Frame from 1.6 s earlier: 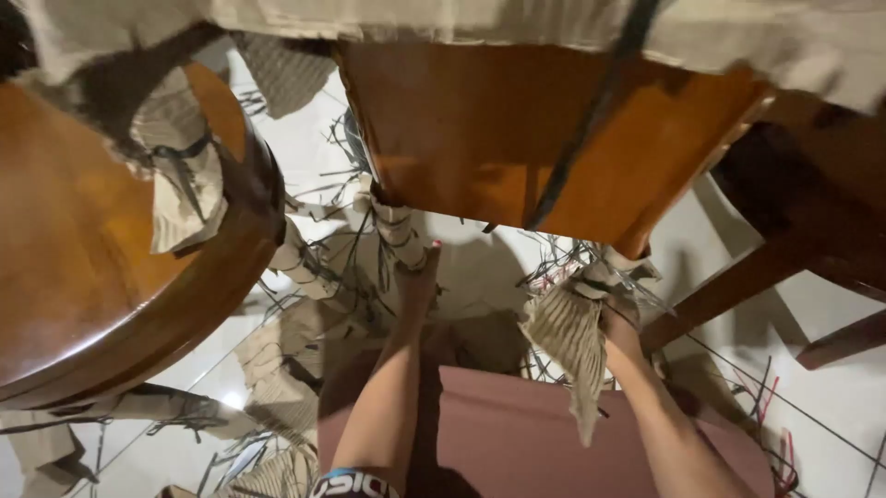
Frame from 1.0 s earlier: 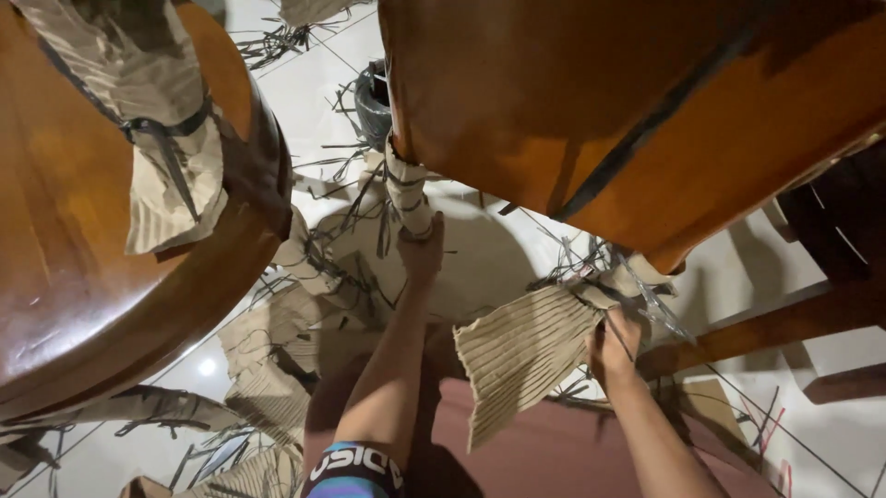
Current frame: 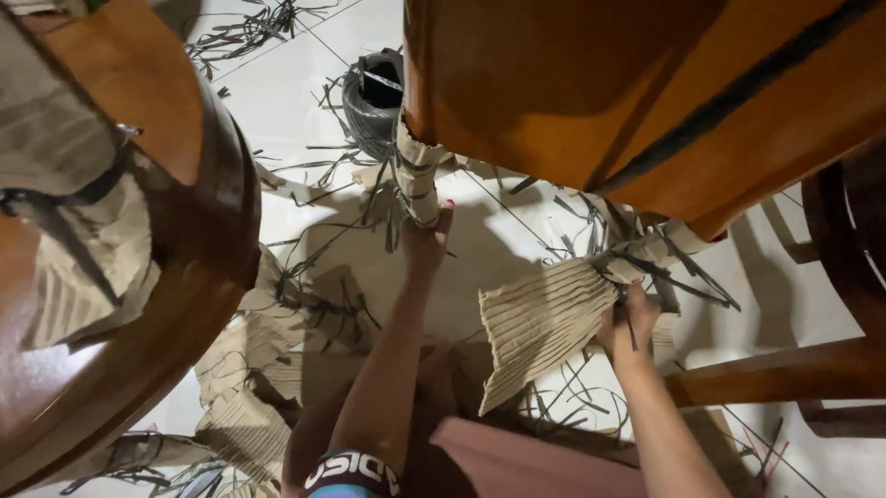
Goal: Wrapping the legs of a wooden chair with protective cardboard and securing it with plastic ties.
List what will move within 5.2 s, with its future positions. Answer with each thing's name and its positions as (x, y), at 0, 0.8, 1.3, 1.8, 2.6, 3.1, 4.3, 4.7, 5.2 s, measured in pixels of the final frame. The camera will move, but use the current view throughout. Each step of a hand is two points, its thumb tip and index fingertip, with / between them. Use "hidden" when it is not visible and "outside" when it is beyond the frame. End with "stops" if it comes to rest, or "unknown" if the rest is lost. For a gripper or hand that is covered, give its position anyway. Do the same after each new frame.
wooden chair with cardboard-wrapped legs: (609, 111) (548, 114) stops
long corrugated cardboard strip: (540, 318) (593, 262) (596, 441) outside outside outside (757, 394) (794, 405) (802, 407)
black plastic tie: (627, 315) (645, 310) (712, 489) outside outside outside (746, 443) (789, 430) (806, 440)
left hand: (450, 201)/(443, 225) (462, 247)/(411, 216) (577, 487)/(561, 460) outside outside outside (768, 410)/(748, 346) (794, 423)/(785, 351) (780, 420)/(777, 341)
right hand: (623, 284)/(623, 287) (644, 298)/(638, 290) (708, 485)/(710, 450) outside/(695, 490) outside outside (698, 435)/(705, 416) (806, 430)/(808, 422) (842, 454)/(843, 443)

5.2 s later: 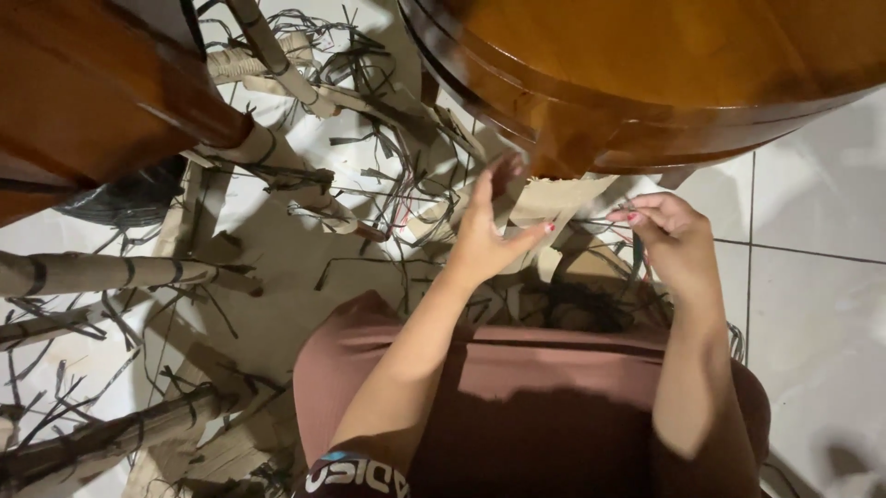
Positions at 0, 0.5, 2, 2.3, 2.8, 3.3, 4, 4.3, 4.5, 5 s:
long corrugated cardboard strip: (556, 208) (546, 210) (549, 197) (548, 199) (538, 202) (526, 172) (521, 167) (526, 168) (528, 169) (534, 168)
black plastic tie: (602, 221) (608, 282) (584, 201) (572, 208) (569, 214) (566, 198) (585, 211) (592, 212) (563, 198) (565, 204)
left hand: (547, 231)/(506, 162) (598, 301)/(604, 271) (539, 199)/(517, 185) (539, 187)/(518, 175) (546, 198)/(519, 147) (551, 204)/(566, 214) (563, 211)/(576, 213) (557, 219)/(568, 219) (558, 218)/(562, 225) (541, 208)/(560, 206)
right hand: (631, 214)/(628, 203) (625, 287)/(617, 289) (610, 182)/(613, 178) (598, 187)/(591, 177) (584, 203)/(572, 178) (589, 200)/(574, 200) (559, 241)/(556, 239) (559, 241)/(558, 230) (577, 208)/(562, 206) (580, 209)/(559, 219)

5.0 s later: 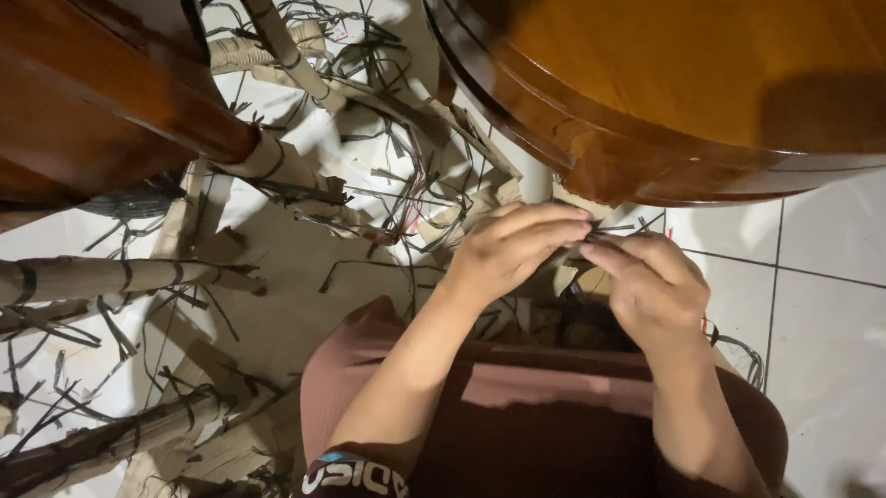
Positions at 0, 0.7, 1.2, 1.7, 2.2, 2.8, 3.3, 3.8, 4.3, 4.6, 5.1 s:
black plastic tie: (595, 232) (582, 247) (585, 255) (580, 255) (594, 229) (612, 233) (601, 230) (608, 233) (578, 242) (591, 226) (595, 234)
left hand: (569, 234)/(590, 235) (573, 261)/(562, 240) (556, 259)/(556, 271) (553, 254)/(559, 276) (555, 243)/(563, 269) (592, 262)/(597, 244) (586, 240)/(587, 240) (585, 234)/(593, 239) (572, 226)/(596, 239) (578, 227)/(588, 217) (580, 242)/(597, 225)
right hand: (611, 239)/(587, 248) (592, 255)/(586, 254) (606, 257)/(607, 261) (613, 274)/(612, 288) (625, 213)/(617, 230) (642, 243)/(635, 259) (565, 276)/(576, 285) (622, 243)/(621, 245) (599, 234)/(596, 242) (614, 228)/(596, 237) (609, 223)/(598, 233)

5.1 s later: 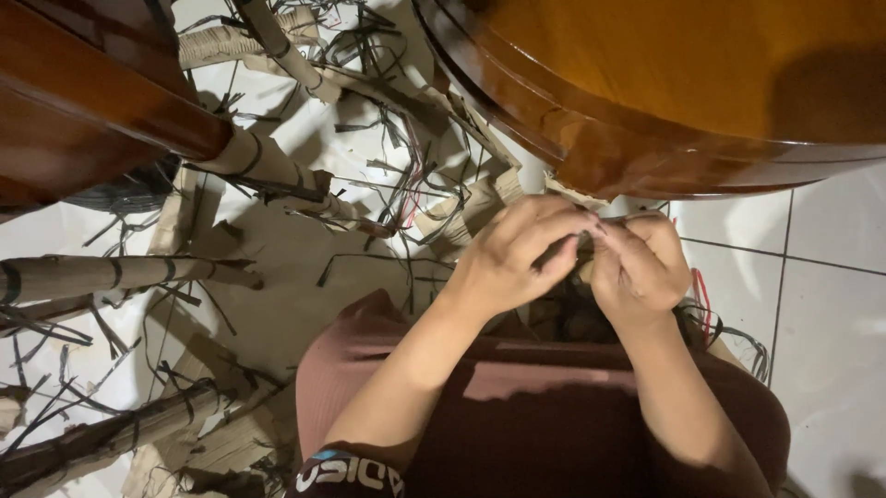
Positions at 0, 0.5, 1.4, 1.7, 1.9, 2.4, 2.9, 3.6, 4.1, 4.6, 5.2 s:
black plastic tie: (592, 227) (577, 217) (585, 226) (590, 224) (593, 220) (585, 216) stops
black plastic tie: hidden hidden hidden hidden hidden (528, 285) (506, 286) (602, 282) (618, 210) (612, 209) (560, 245)
left hand: (576, 236)/(592, 219) (573, 233)/(542, 185) (562, 233)/(524, 236) (551, 231)/(512, 232) (538, 222)/(511, 229) (510, 300)/(508, 275) (504, 286)/(497, 258) (580, 312)/(595, 283) (502, 213)/(498, 197) (535, 182)/(547, 174) (528, 271)/(532, 271)
right hand: (606, 216)/(595, 226) (592, 222)/(590, 230) (609, 226)/(631, 254) (643, 218)/(659, 248) (644, 218)/(668, 226) (595, 234)/(593, 228) (592, 196)/(598, 193) (631, 284)/(623, 276) (716, 210)/(714, 222) (612, 206)/(612, 226) (592, 238)/(599, 247)

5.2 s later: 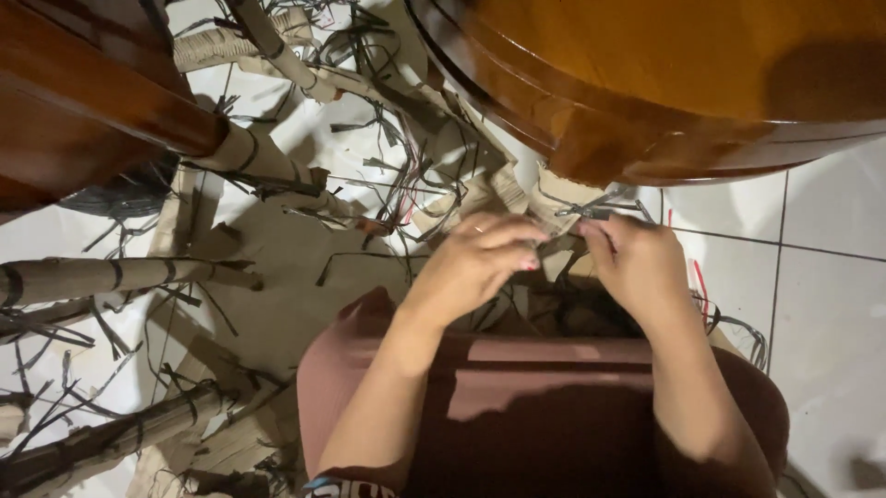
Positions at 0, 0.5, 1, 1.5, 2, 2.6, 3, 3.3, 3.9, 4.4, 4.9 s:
black plastic tie: (559, 238) (547, 264) (557, 240) (559, 239) (545, 238) (549, 243) (551, 236) (561, 229) (583, 246) (568, 234) (549, 230)
left hand: (528, 264)/(532, 265) (559, 248)/(565, 257) (558, 239)/(555, 241) (550, 234)/(550, 221) (547, 244)/(554, 246) (475, 225)/(494, 244) (520, 221)/(527, 242) (553, 256)/(555, 257) (569, 265)/(576, 240) (563, 234)/(569, 235) (529, 232)/(535, 218)
right hand: (591, 231)/(598, 239) (562, 273)/(552, 276) (560, 247)/(558, 253) (557, 250)/(557, 251) (554, 257)/(553, 251) (575, 232)/(577, 232) (584, 215)/(602, 211) (584, 216)/(604, 216) (589, 256)/(589, 245) (585, 240)/(578, 236) (578, 242)/(567, 239)

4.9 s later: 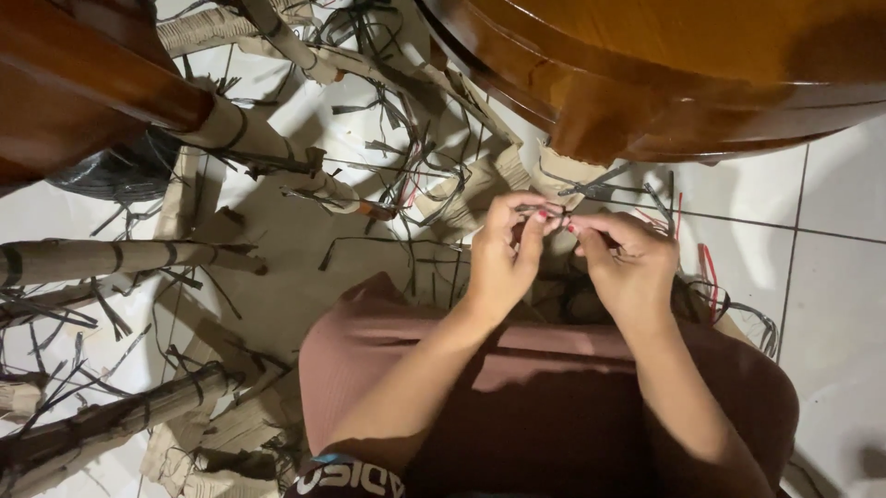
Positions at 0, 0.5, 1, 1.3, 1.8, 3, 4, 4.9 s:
black plastic tie: hidden hidden hidden hidden hidden (464, 215) (539, 271) (627, 217)
left hand: (532, 215)/(538, 201) (562, 273)/(567, 269) (552, 245)/(529, 217) (559, 235)/(538, 198) (540, 224)/(516, 206) (579, 376)/(559, 347) (547, 253)/(546, 232) (485, 189)/(486, 170)
right hand: (583, 226)/(571, 223) (571, 234)/(573, 221) (567, 223)/(564, 218) (570, 230)/(561, 227) (577, 224)/(579, 217) (460, 213)/(464, 211) (544, 255)/(537, 267) (689, 212)/(673, 210)

